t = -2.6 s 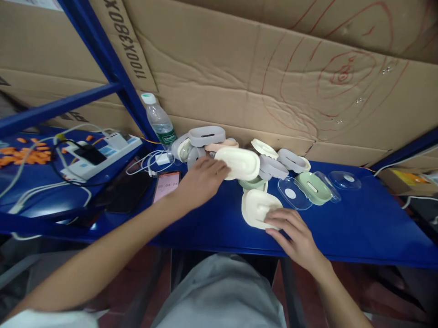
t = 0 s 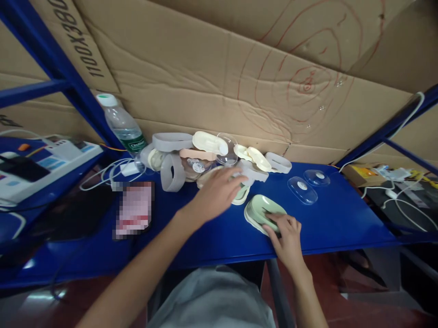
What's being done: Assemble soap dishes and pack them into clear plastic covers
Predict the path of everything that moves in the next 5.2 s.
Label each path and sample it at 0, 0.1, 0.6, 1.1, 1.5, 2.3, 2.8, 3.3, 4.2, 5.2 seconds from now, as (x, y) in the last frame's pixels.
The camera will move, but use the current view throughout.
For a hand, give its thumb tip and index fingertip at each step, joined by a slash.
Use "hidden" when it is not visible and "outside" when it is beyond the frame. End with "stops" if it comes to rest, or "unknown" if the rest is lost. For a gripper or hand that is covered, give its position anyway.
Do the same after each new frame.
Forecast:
cream soap dish base: (256, 221) (258, 224) (256, 230) (183, 135) stops
green slotted soap dish tray: (268, 212) (266, 212) (266, 178) (236, 158) stops
gray slotted soap dish tray: (172, 172) (172, 172) (172, 172) (172, 172) (172, 172) (172, 172) (172, 172) (172, 172) (166, 184) (170, 219)
clear plastic cover: (302, 190) (302, 190) (302, 190) (302, 190) (302, 190) (263, 213) (243, 222) (205, 223) (213, 224) (226, 228)
clear plastic cover: (317, 178) (317, 178) (317, 178) (317, 178) (317, 178) (317, 178) (310, 192) (270, 206) (281, 190) (281, 190)
left hand: (238, 187)/(248, 181) (248, 214)/(257, 206) (243, 245)/(253, 245) (174, 148)/(177, 144) (189, 154)/(192, 142) (230, 244)/(240, 229) (240, 250)/(251, 233) (206, 239)/(209, 228) (179, 197)/(178, 187) (171, 241)/(178, 235)
right hand: (265, 227)/(266, 217) (266, 227)/(266, 216) (273, 198)/(270, 187) (252, 169)/(252, 157) (254, 175)/(253, 163) (273, 213)/(272, 199) (298, 204)/(302, 194) (283, 217)/(278, 202) (228, 241)/(222, 223) (232, 251)/(226, 231)

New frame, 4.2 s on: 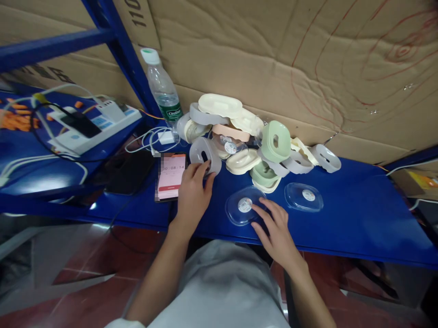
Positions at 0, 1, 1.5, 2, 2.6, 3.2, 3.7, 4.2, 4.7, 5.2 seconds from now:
cream soap dish base: (243, 161) (243, 161) (243, 161) (240, 161) (237, 148) (249, 189) (255, 226) (257, 215) (248, 212) (247, 211)
gray slotted soap dish tray: (205, 158) (217, 196) (226, 202) (225, 197) (223, 198) (227, 207) (244, 207) (257, 213) (248, 211) (247, 210)
clear plastic cover: (246, 206) (257, 212) (297, 195) (300, 194) stops
left hand: (213, 173)/(212, 162) (207, 214)/(215, 210) (223, 221)/(224, 219) (216, 215)/(221, 211) (216, 215)/(221, 212) (222, 221)/(222, 218) (236, 223)/(236, 217) (244, 233)/(250, 231) (235, 227)/(241, 226) (238, 229)/(238, 227)
right hand: (256, 224)/(252, 206) (258, 233)/(255, 214) (296, 210)/(300, 192) (247, 170)/(243, 166) (246, 146)/(245, 142) (261, 198)/(252, 187) (251, 247)/(244, 236) (270, 235)/(268, 227) (258, 234)/(254, 223) (298, 213)/(305, 195)

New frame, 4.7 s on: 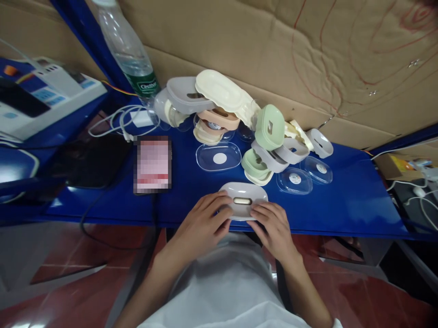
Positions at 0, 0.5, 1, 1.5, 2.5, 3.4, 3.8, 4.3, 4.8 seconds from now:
cream soap dish base: (242, 201) (240, 201) (245, 205) (243, 205) (336, 198) stops
gray slotted soap dish tray: (242, 200) (241, 201) (245, 204) (243, 204) (336, 197) stops
gray slotted soap dish tray: (292, 150) (292, 150) (292, 150) (292, 150) (292, 150) (290, 181) (317, 194) (275, 200) (276, 195)
clear plastic cover: (295, 180) (295, 179) (267, 202) (243, 202) (338, 196) stops
clear plastic cover: (218, 157) (218, 157) (218, 157) (218, 157) (215, 168) (224, 190) (224, 190) (225, 193) (224, 194)
left hand: (228, 216)/(234, 215) (231, 219)/(231, 216) (234, 223)/(232, 191) (233, 222)/(231, 188) (215, 192)/(220, 183) (206, 181)/(212, 179) (219, 198)/(215, 175) (202, 199)/(219, 190) (213, 213)/(224, 200)
right hand: (252, 222)/(248, 212) (291, 199)/(299, 181) (274, 219)/(282, 200) (250, 223)/(249, 203) (296, 171)/(303, 151) (287, 207)/(291, 197) (307, 213)/(335, 204) (264, 217)/(261, 207) (280, 213)/(284, 197)

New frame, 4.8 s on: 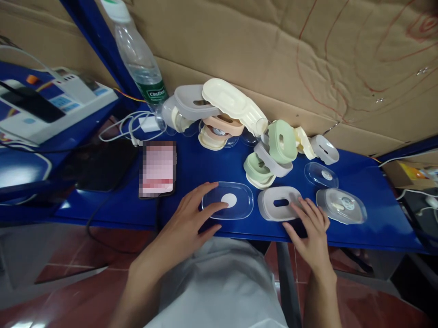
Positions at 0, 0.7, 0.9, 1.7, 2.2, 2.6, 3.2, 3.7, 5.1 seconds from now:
cream soap dish base: (260, 181) (260, 181) (260, 181) (263, 181) (257, 194) (250, 204) (244, 205) (245, 207) (249, 207)
gray slotted soap dish tray: (280, 203) (280, 202) (281, 202) (289, 198) (292, 199) (251, 204) (245, 205) (248, 208) (252, 208)
clear plastic cover: (228, 200) (223, 171) (225, 167) (225, 167) (225, 167) (225, 167) (225, 164) (249, 206) (253, 206)
left hand: (216, 220)/(227, 207) (213, 168)/(211, 158) (221, 156)/(218, 145) (254, 171)/(257, 163) (254, 209)/(251, 208) (231, 221)/(242, 200) (222, 182)/(220, 159) (236, 224)/(244, 203) (239, 224)/(244, 203)
right hand: (284, 222)/(289, 205) (284, 220)/(289, 205) (285, 220)/(290, 204) (289, 215)/(296, 202) (293, 216)/(299, 203) (259, 224)/(258, 207) (255, 224)/(256, 203) (257, 224)/(266, 199) (260, 224)/(269, 200)

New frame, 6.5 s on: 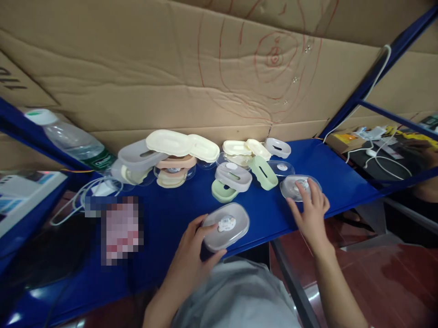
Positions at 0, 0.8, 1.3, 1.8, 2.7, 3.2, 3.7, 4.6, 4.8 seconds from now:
cream soap dish base: (169, 142) (169, 142) (169, 142) (169, 142) (183, 145) (217, 228) (214, 215) (212, 221) (214, 224)
green slotted soap dish tray: (224, 190) (224, 190) (192, 203) (201, 220) (196, 188) stops
cream soap dish base: (224, 229) (300, 209) (313, 181) stops
cream soap dish base: (300, 190) (316, 164) stops
gray slotted soap dish tray: (300, 189) (315, 163) stops
gray slotted soap dish tray: (224, 228) (300, 208) (312, 180) stops
gray slotted soap dish tray: (233, 177) (233, 177) (233, 177) (226, 200) (231, 198) (239, 191) (217, 212) (213, 218) (215, 222)
clear plastic cover: (301, 187) (316, 161) stops
clear plastic cover: (226, 225) (301, 206) (313, 178) stops
clear plastic cover: (232, 166) (232, 166) (232, 166) (232, 166) (232, 166) (232, 166) (232, 166) (225, 176) (226, 193)
left hand: (218, 245)/(216, 227) (239, 217)/(241, 195) (197, 225)/(198, 217) (194, 239)/(189, 240) (186, 167)/(188, 165) (230, 247)/(231, 235) (210, 238)/(200, 210) (204, 241)/(200, 216) (205, 244)/(195, 212)
right hand: (289, 200)/(294, 184) (303, 225)/(306, 206) (301, 193)/(309, 175) (233, 220)/(224, 208) (239, 219)/(232, 206) (247, 214)/(244, 199) (239, 224)/(226, 222) (237, 190)/(235, 190) (249, 195)/(244, 193)

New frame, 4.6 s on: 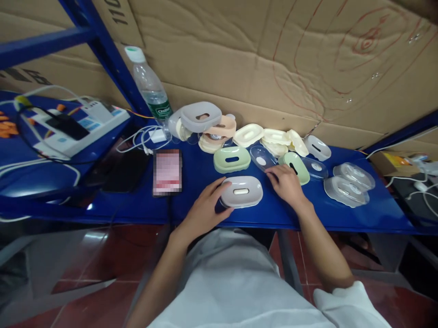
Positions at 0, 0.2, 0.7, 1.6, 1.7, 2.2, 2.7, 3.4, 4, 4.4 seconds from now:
cream soap dish base: (248, 135) (248, 135) (248, 135) (248, 135) (248, 135) (248, 135) (248, 135) (248, 135) (252, 134) (195, 152)
cream soap dish base: (241, 193) (243, 196) (245, 200) (250, 208) (264, 210) (336, 211) (341, 204) stops
green slotted soap dish tray: (295, 167) (295, 167) (295, 167) (295, 167) (295, 167) (295, 167) (295, 167) (283, 174) (281, 181) (226, 206)
green slotted soap dish tray: (232, 159) (232, 159) (232, 159) (232, 159) (232, 159) (232, 159) (232, 159) (224, 169) stops
gray slotted soap dish tray: (241, 191) (243, 195) (245, 199) (250, 208) (264, 209) (336, 211) (342, 203) stops
clear plastic cover: (264, 159) (265, 172) (246, 197) (251, 206) (266, 207) (338, 208) (344, 201) stops
left hand: (230, 207)/(232, 185) (230, 210)/(230, 181) (231, 213)/(236, 185) (236, 223)/(240, 190) (235, 223)/(239, 190) (282, 198)/(294, 184) (257, 190)/(263, 176) (218, 185)/(219, 170) (249, 145)/(251, 144) (191, 182)/(192, 176)
right hand: (269, 175)/(265, 174) (285, 182)/(279, 179) (265, 192)/(259, 180) (254, 225)/(257, 196) (266, 225)/(273, 201) (332, 222)/(350, 208) (308, 198)/(311, 181) (286, 191)/(281, 181) (283, 200)/(281, 189) (243, 227)/(234, 218)

